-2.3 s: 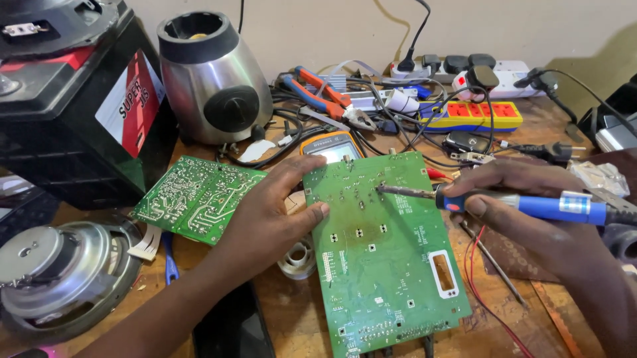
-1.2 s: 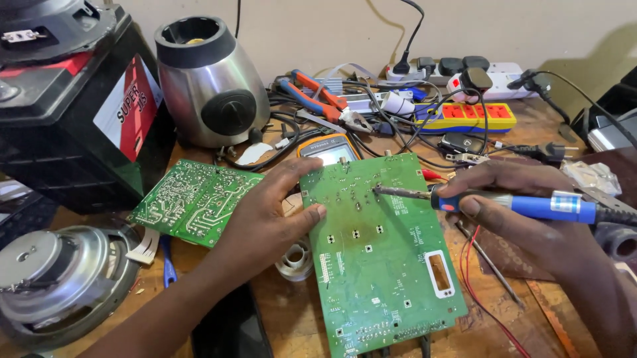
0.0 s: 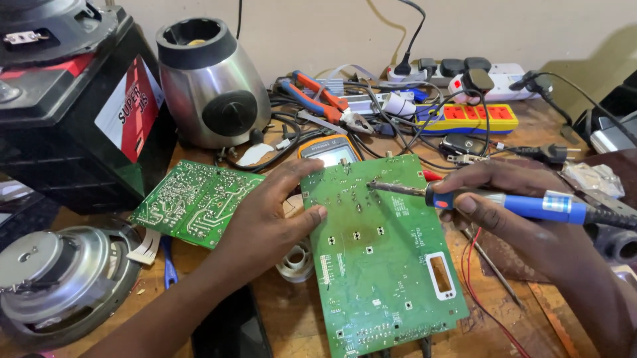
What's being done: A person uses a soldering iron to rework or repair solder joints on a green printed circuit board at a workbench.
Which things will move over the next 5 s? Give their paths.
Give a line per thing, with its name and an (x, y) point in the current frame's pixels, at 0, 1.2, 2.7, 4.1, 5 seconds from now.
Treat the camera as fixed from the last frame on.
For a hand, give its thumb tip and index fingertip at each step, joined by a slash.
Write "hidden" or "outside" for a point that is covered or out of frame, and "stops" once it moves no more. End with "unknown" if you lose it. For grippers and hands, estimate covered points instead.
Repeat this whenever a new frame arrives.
blue soldering iron: (494, 201) (502, 198) (507, 194) (519, 178) (516, 180)
right hand: (460, 199)/(438, 189) (465, 196)/(446, 184) (469, 190)/(451, 184) (482, 171)/(466, 166) (477, 175)/(462, 168)

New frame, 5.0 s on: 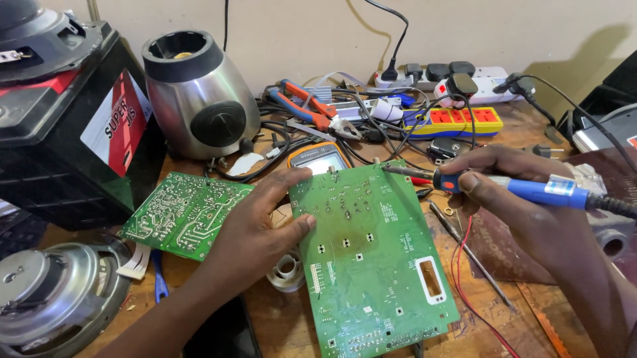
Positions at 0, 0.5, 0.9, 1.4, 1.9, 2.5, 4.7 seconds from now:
blue soldering iron: (497, 183) (500, 180) (501, 180) (501, 180) (502, 179) (502, 179) outside
right hand: (460, 179)/(445, 173) (463, 174)/(450, 168) (463, 174)/(449, 169) (464, 172)/(450, 169) (465, 174)/(449, 170) (465, 172)/(449, 171) outside

